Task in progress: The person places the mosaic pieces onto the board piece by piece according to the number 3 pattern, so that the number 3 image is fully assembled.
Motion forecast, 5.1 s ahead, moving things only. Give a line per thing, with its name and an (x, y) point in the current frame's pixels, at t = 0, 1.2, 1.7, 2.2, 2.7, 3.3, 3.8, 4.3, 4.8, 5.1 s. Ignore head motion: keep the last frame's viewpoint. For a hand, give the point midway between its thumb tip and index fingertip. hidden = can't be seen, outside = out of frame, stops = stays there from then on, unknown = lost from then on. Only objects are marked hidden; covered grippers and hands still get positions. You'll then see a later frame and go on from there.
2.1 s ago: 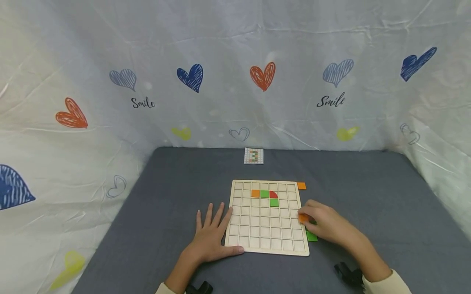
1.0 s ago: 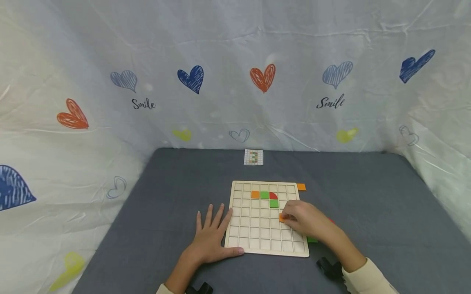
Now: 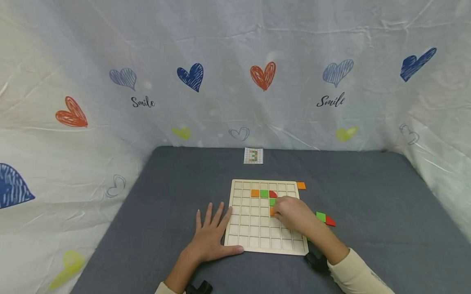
green square tile: (321, 216) (321, 216) (318, 213) (313, 210) (305, 207) (296, 207) (282, 207) (270, 211) (267, 212) (264, 213)
right hand: (277, 218) (313, 216) (318, 214) (312, 211) (301, 209) (292, 210) (281, 210) (270, 213) (269, 214) (263, 215)

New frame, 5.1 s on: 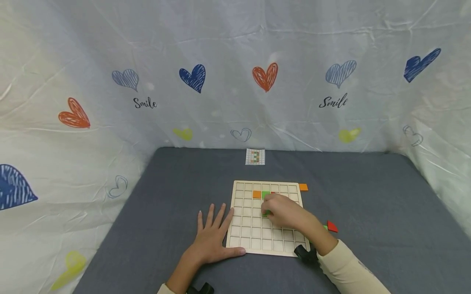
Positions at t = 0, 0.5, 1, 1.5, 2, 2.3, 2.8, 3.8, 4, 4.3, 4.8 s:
green square tile: (325, 227) (325, 227) (325, 227) (325, 227) (325, 227) (325, 227) (318, 225) (305, 224) (300, 226) (294, 226) (290, 226)
right hand: (265, 216) (264, 217) (276, 218) (286, 213) (297, 216) (312, 226) (319, 226) (307, 227) (303, 227) (297, 228) (289, 227)

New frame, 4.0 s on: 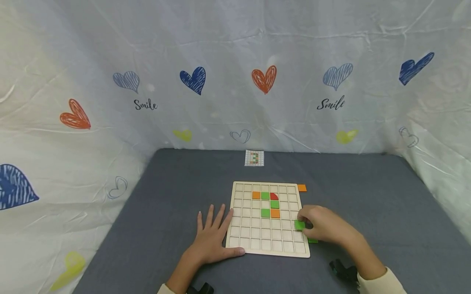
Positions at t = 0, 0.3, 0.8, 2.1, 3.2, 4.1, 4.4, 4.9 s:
green square tile: (300, 225) (293, 226) (289, 226) (275, 223) stops
red quarter-circle tile: (331, 227) (331, 227) (331, 227) (331, 227) (323, 224) (320, 222) (310, 226) (297, 234)
right hand: (302, 227) (296, 228) (289, 227) (276, 229) (317, 228) (315, 227) (305, 229) (293, 238)

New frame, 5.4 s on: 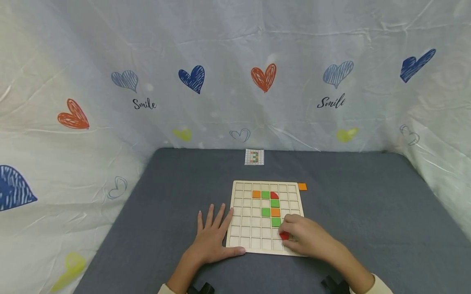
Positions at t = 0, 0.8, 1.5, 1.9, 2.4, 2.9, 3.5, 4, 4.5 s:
right hand: (280, 240) (271, 237) (273, 238) (270, 237) (281, 239) (309, 229) (309, 240) stops

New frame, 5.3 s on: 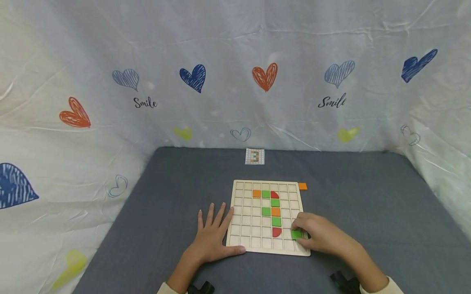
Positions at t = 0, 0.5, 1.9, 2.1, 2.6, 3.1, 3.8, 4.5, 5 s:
green square tile: (297, 234) (285, 235) (266, 232) stops
orange square tile: (302, 186) (302, 186) (302, 186) (302, 186) (302, 186) (305, 191) (308, 197) (311, 197) (298, 203)
right hand: (295, 236) (281, 239) (262, 234) (263, 235) (264, 235) (297, 192) (304, 198) (308, 196) (293, 203)

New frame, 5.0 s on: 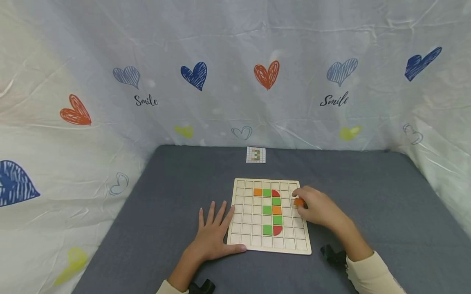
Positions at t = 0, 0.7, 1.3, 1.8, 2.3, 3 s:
orange square tile: (300, 203) (276, 220) (261, 232) (255, 232) stops
right hand: (295, 202) (275, 225) (262, 236) (256, 235) stops

